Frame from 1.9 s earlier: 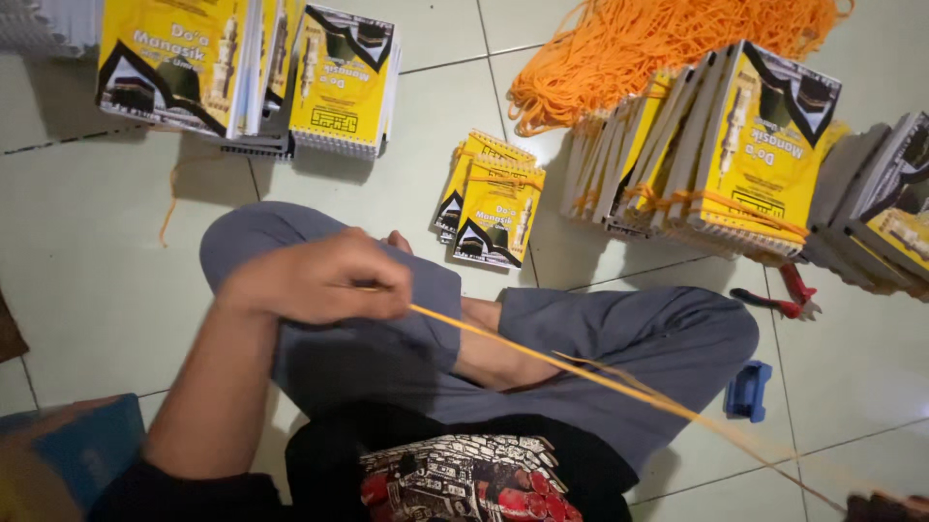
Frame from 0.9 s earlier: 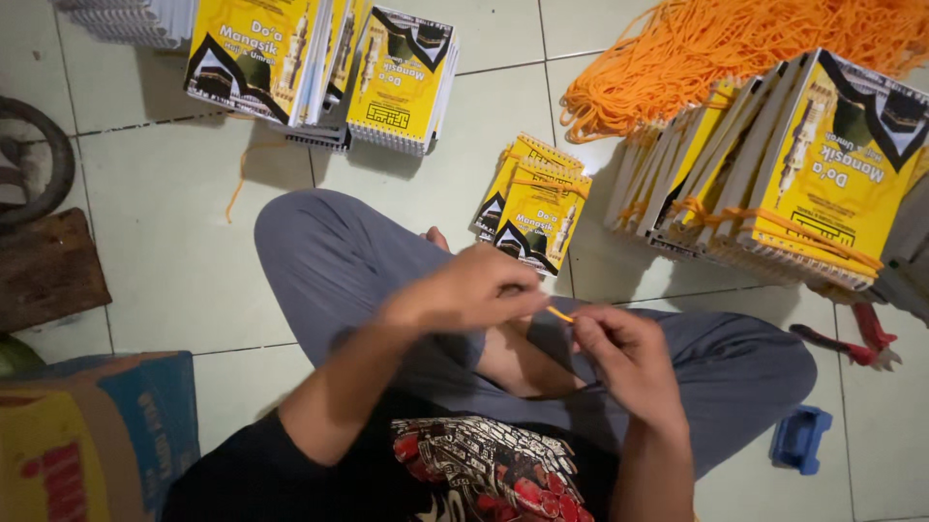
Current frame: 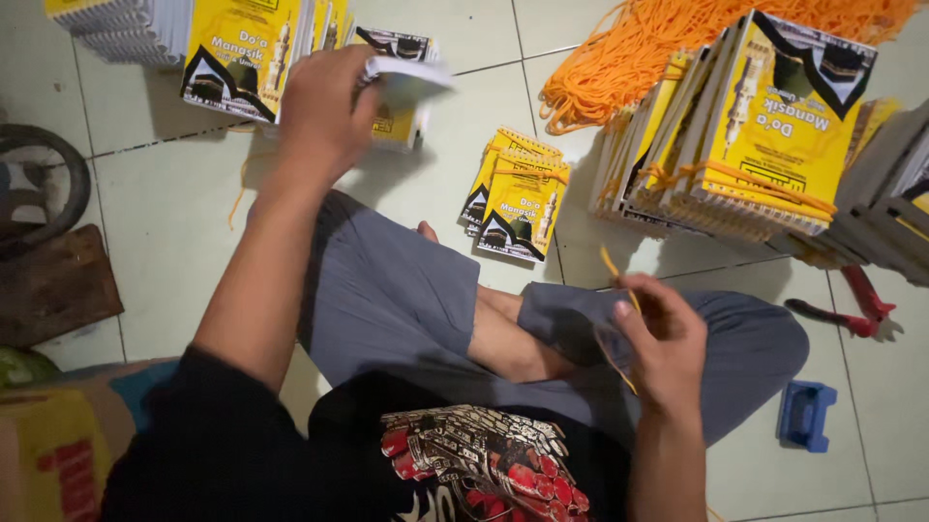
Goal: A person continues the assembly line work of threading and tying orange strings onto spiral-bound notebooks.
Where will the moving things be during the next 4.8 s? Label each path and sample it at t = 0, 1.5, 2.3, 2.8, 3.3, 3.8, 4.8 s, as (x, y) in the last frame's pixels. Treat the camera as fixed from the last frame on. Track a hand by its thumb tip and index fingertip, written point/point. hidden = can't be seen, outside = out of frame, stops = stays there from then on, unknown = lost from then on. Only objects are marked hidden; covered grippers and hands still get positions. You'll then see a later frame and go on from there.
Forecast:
small yellow spiral notebook: (398, 81) (488, 243) (502, 245) (515, 247) (513, 244) (511, 245) (527, 239)
orange string: (627, 297) (517, 190) (473, 177) (506, 186) (546, 206) (564, 211) (523, 202)
left hand: (381, 98)/(381, 83) (457, 187)/(501, 166) (468, 199)/(500, 176) (487, 207)/(507, 174) (484, 200)/(502, 172) (486, 197)/(500, 171) (497, 210)/(511, 180)
right hand: (619, 312)/(625, 291) (537, 198)/(555, 193) (491, 187)/(477, 173) (517, 195)/(522, 181) (555, 212)/(563, 208) (590, 215)/(582, 231) (525, 236)/(539, 209)

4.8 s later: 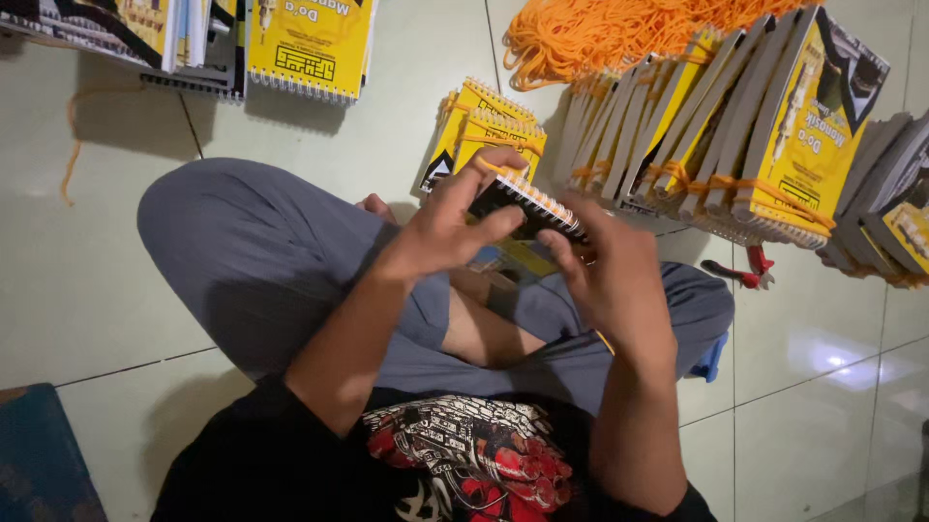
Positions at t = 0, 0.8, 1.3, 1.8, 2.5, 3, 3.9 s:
small yellow spiral notebook: (520, 232) (524, 92) stops
orange string: (540, 203) (537, 197) (554, 236) (648, 339) (663, 302) (602, 258) (571, 278)
left hand: (518, 217)/(524, 174) (419, 153)/(432, 211) (556, 303)/(559, 300) (462, 225)/(446, 254) (641, 334)/(623, 349) (627, 295)/(617, 302) (599, 346)/(584, 359)
right hand: (540, 243)/(552, 208) (538, 243)/(558, 184) (581, 327)/(566, 321) outside/(896, 521) (686, 328)/(686, 314) (610, 308)/(619, 296) (611, 343)/(602, 328)

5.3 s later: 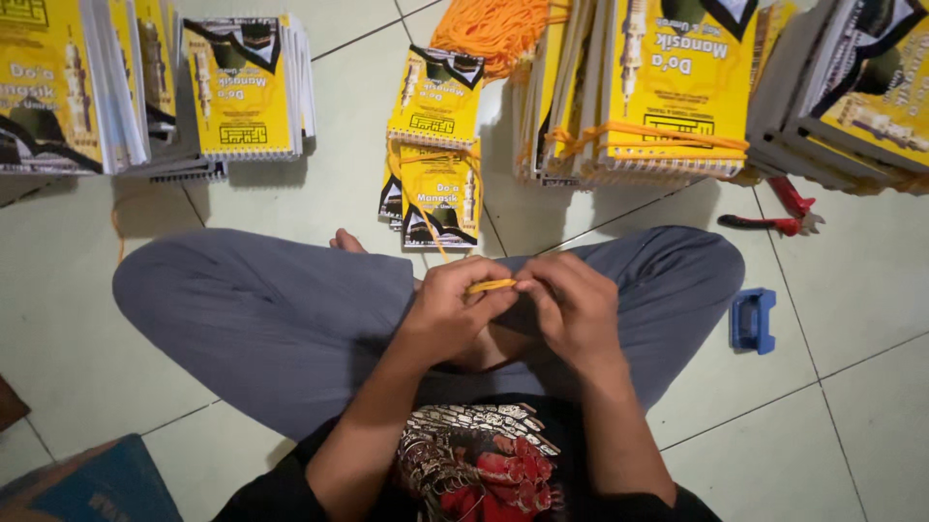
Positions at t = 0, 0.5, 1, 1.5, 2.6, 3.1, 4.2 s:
orange string: (486, 286) (450, 255) (506, 286) (500, 269) (515, 272) (483, 288) (484, 285)
left hand: (518, 302)/(519, 292) (528, 296)/(533, 287) (509, 293)/(513, 294) (505, 285)/(507, 280) (504, 294)/(512, 282) (499, 302)/(501, 289) (506, 298)/(506, 290)
right hand: (519, 288)/(520, 288) (534, 271)/(526, 275) (521, 290)/(522, 286) (517, 286)/(516, 281) (534, 281)/(529, 280) (509, 293)/(508, 292) (519, 293)/(517, 294)

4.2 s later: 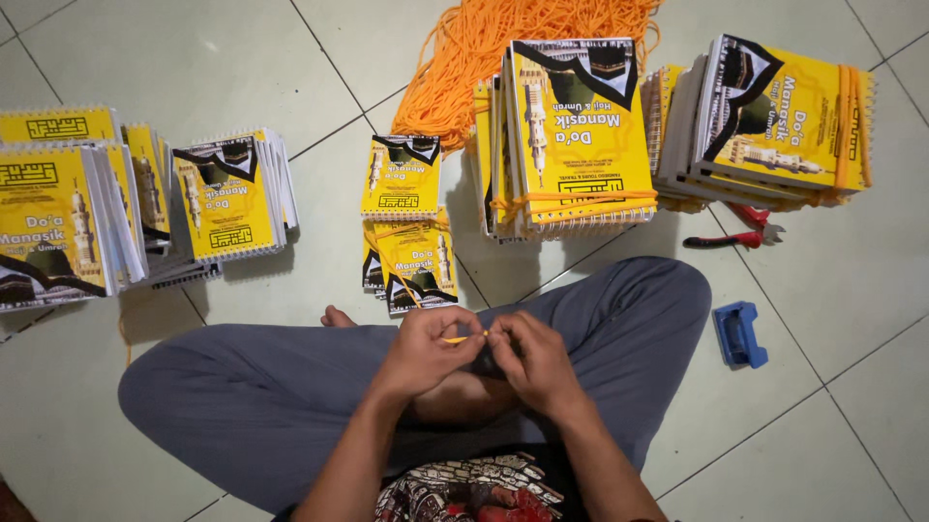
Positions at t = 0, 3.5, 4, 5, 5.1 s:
small yellow spiral notebook: (402, 175) outside (392, 449) (476, 385) (485, 387)
orange string: (462, 339) (246, 277) (374, 460) (486, 337) (493, 344)
left hand: (484, 348)/(483, 341) outside (307, 391)/(351, 339) (478, 357)/(483, 343) (483, 353)/(485, 351)
right hand: (494, 342)/(493, 343) (501, 397)/(470, 381) outside/(414, 441) (507, 360)/(506, 352) (507, 364)/(510, 355)

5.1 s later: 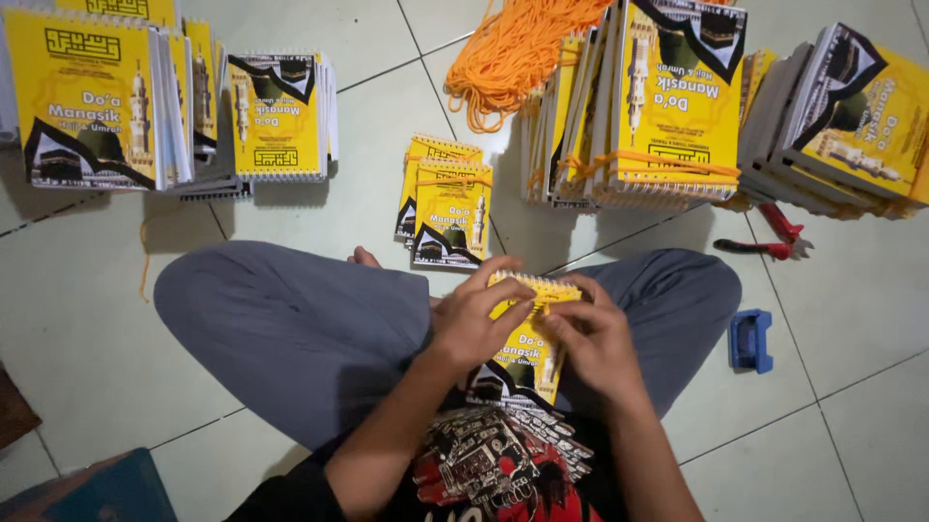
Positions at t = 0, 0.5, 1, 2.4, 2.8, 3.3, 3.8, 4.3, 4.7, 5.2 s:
small yellow spiral notebook: (520, 345) (510, 350) (508, 356) (514, 360) (515, 365) (512, 377) (512, 375) (508, 369) (475, 271) (458, 214)
orange string: (537, 304) (527, 306) (518, 309) (528, 312) (528, 323) (524, 330) (526, 332) (518, 326) (480, 239) (459, 173)
left hand: (527, 311)/(530, 310) (523, 322)/(530, 319) (522, 317)/(513, 318) (525, 318)/(519, 323) (527, 323)/(519, 327) (522, 330)/(515, 333) (523, 330)/(519, 327) (527, 339)/(509, 295) (473, 233)/(432, 189) (456, 218)/(408, 185)
right hand: (547, 326)/(551, 318) (542, 328)/(534, 321) (535, 342)/(526, 322) (533, 327)/(531, 321) (539, 326)/(545, 315) (528, 329)/(534, 334) (537, 341)/(532, 339) (530, 332)/(552, 289) (498, 262)/(494, 256) (448, 222)/(465, 216)

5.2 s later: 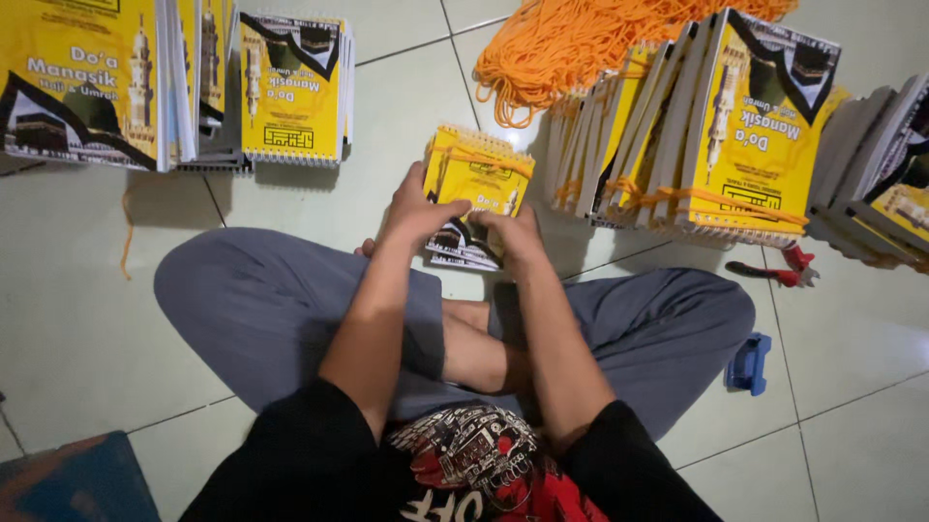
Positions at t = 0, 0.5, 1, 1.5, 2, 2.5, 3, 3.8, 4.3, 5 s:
small yellow spiral notebook: (476, 207) (483, 231) (484, 246) (487, 225) (489, 210) stops
orange string: (483, 164) (483, 239) (483, 233) (493, 188) (491, 165) stops
small stack of yellow notebooks with orange strings: (467, 191) (477, 189) (487, 190) (491, 200) (488, 207) stops
orange string: hidden hidden hidden hidden hidden hidden (485, 78) (550, 313) (545, 423) (684, 477)
left hand: (476, 214)/(424, 171) (471, 250)/(441, 149) (466, 244)/(446, 160) (473, 248)/(452, 211) (477, 229)/(432, 203) (519, 82)/(505, 58) (488, 77)/(488, 70) (541, 360)/(506, 359) (367, 351)/(329, 371) (554, 388)/(560, 380)
right hand: (465, 214)/(482, 210) (486, 233)/(528, 162) (490, 236)/(500, 193) (487, 250)/(507, 228) (536, 293)/(538, 276) (561, 272)/(552, 257) (560, 272)/(548, 259) (557, 361)/(551, 371) unknown

